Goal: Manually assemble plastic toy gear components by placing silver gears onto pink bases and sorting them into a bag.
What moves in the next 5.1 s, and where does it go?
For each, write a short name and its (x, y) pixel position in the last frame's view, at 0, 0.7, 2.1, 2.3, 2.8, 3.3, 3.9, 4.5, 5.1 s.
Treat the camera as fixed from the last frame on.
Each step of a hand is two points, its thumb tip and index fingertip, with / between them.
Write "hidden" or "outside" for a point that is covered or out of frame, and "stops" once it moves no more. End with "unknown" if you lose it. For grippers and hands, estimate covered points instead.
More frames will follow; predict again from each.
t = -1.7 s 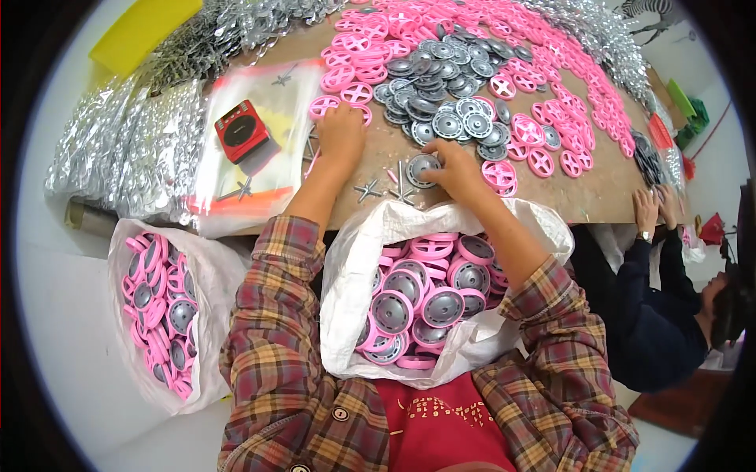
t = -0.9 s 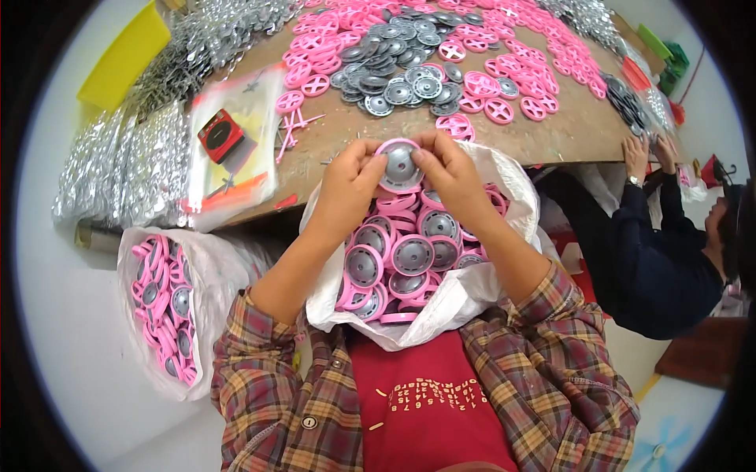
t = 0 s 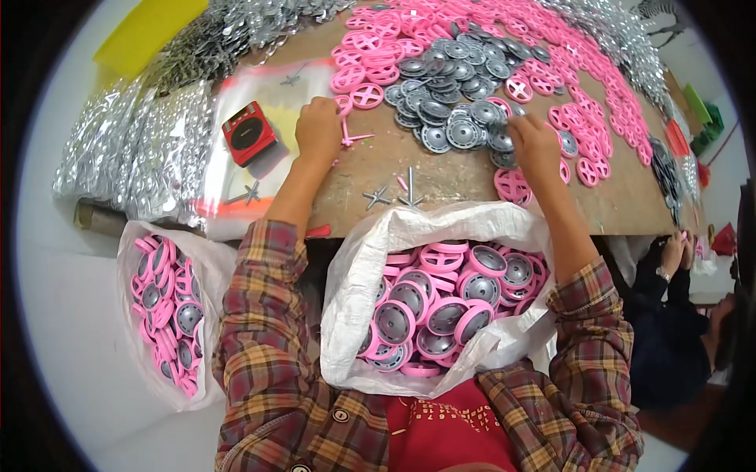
pink plastic wheel base: (340, 105) (476, 216) hidden hidden hidden hidden hidden hidden hidden
silver gear disc: (502, 139) (475, 215) hidden hidden hidden hidden hidden hidden hidden
pink plastic wheel base: (367, 96) (367, 96) (444, 134) (488, 176) (490, 231) (470, 266) (478, 278) stops
silver gear disc: hidden hidden (517, 120) (495, 160) (486, 229) (468, 268) (478, 278) stops
pink plastic wheel base: (512, 184) (512, 184) (512, 184) (512, 184) (512, 184) (512, 184) (520, 185) (520, 189) (494, 241)
silver gear disc: hidden hidden hidden hidden hidden (538, 172) (513, 149) (529, 196) (498, 246)
left hand: (346, 113)/(338, 109) (465, 207)/(469, 198) (422, 153)/(429, 144) (471, 198)/(478, 171) (478, 229)/(484, 210) (462, 261)/(467, 249) (508, 197)/(513, 190) (515, 182)/(513, 175) (490, 236)/(494, 225)
right hand: (512, 131)/(511, 117) (492, 209)/(483, 201) (527, 119)/(522, 123) (515, 152)/(507, 158) (517, 227)/(511, 216) (496, 258)/(491, 241) (517, 152)/(516, 144) (546, 198)/(547, 170) (511, 254)/(513, 230)

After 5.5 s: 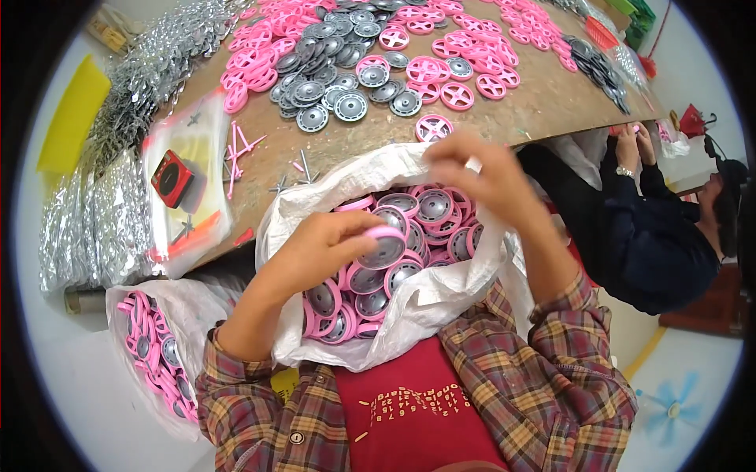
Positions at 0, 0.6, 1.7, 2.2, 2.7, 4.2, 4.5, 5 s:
pink plastic wheel base: (433, 129) (439, 123) (321, 184) (317, 205) (328, 203) (381, 223) (405, 260) (367, 247)
silver gear disc: hidden (442, 136) (467, 124) (510, 102) (521, 108) stops
silver gear disc: (405, 103) (405, 103) (405, 103) (405, 103) (404, 103) (381, 227) (406, 268) (367, 247)
left hand: (375, 233)/(384, 220) (430, 140)/(429, 126) (294, 197)/(307, 180) (290, 221)/(303, 198) (301, 218)/(313, 199) (374, 245)/(360, 203) (387, 276)/(390, 233) (340, 122)/(341, 109)
right hand: (437, 172)/(432, 152) (458, 150)/(454, 119) (465, 139)/(460, 120) (503, 101)/(503, 89) (396, 98)/(394, 87) (393, 235)/(389, 207) (427, 193)/(424, 178) (431, 118)/(411, 102)

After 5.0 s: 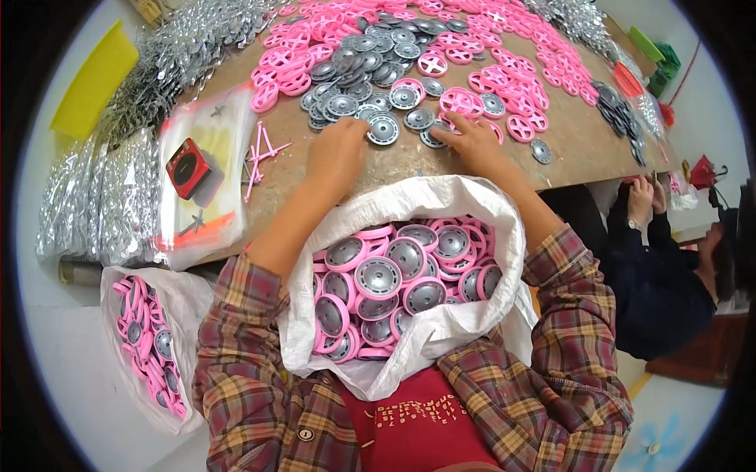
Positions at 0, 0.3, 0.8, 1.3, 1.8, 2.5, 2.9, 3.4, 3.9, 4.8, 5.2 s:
silver gear disc: (435, 135) (439, 143) (443, 161) (490, 122) (417, 204) (377, 276) stops
pink plastic wheel base: (457, 101) (457, 101) (468, 106) (403, 144) (417, 202) (377, 276) stops
silver gear disc: (491, 105) (491, 105) (491, 105) (491, 105) (491, 105) (491, 105) (488, 107) (492, 114) (452, 170) (419, 275) (419, 275)
pink plastic wheel base: hidden hidden hidden hidden (457, 127) (457, 127) (455, 124) (436, 132) (451, 168) (419, 275) (419, 275)
left hand: (365, 145)/(368, 131) (397, 109)/(398, 96) (463, 118)/(472, 92) (382, 130)/(398, 131) (406, 199)/(418, 176) (420, 255)/(430, 221) (457, 129)/(449, 114) (441, 133)/(436, 105) (439, 160)/(443, 155) (417, 156)/(422, 141) (419, 160)/(422, 151)
right hand: (453, 151)/(436, 132) (456, 146)/(451, 134) (452, 159)/(450, 157) (496, 131)/(494, 106) (440, 193)/(427, 167) (489, 166)/(483, 159) (490, 103)/(497, 93) (485, 118)/(496, 99) (468, 174)/(456, 159) (445, 94)/(444, 89) (411, 84)/(412, 73)

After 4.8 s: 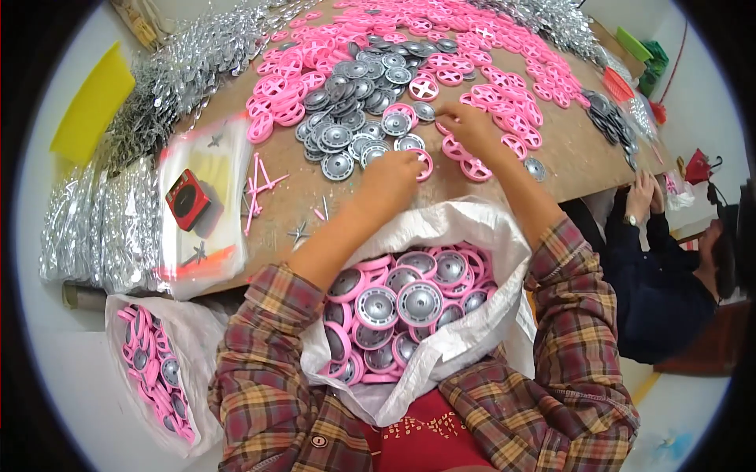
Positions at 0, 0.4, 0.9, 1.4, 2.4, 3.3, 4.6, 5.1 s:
pink plastic wheel base: (416, 165) (418, 169) (355, 184) (366, 234) (393, 269) (393, 273) (410, 321) (410, 321)
silver gear disc: (424, 112) (419, 103) (404, 133) (364, 241) (393, 280) (392, 278) (410, 321) (410, 321)
left hand: (414, 182)/(419, 168) (416, 186)/(419, 177) (333, 183)/(345, 184) (359, 240)/(360, 214) (358, 278)/(375, 261) (379, 273)/(386, 250) (355, 193)/(355, 178) (362, 158)/(362, 146)
right hand: (440, 118)/(439, 112) (406, 108)/(407, 97) (415, 140)/(404, 123) (407, 225)/(383, 194) (421, 284)/(410, 247) (410, 268)/(402, 255) (406, 141)/(404, 116) (402, 138)/(398, 132)

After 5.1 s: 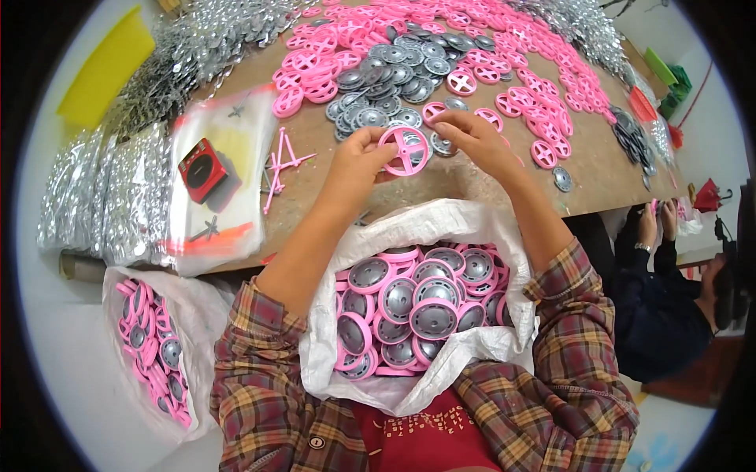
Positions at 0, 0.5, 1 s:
pink plastic wheel base: (404, 151) (395, 178) (439, 221)
silver gear disc: (443, 143) (462, 131) (447, 215)
left hand: (399, 146)/(398, 135) (377, 186)/(383, 173) (421, 228)/(424, 195)
right hand: (439, 131)/(434, 125) (469, 128)/(463, 131) (462, 214)/(463, 190)

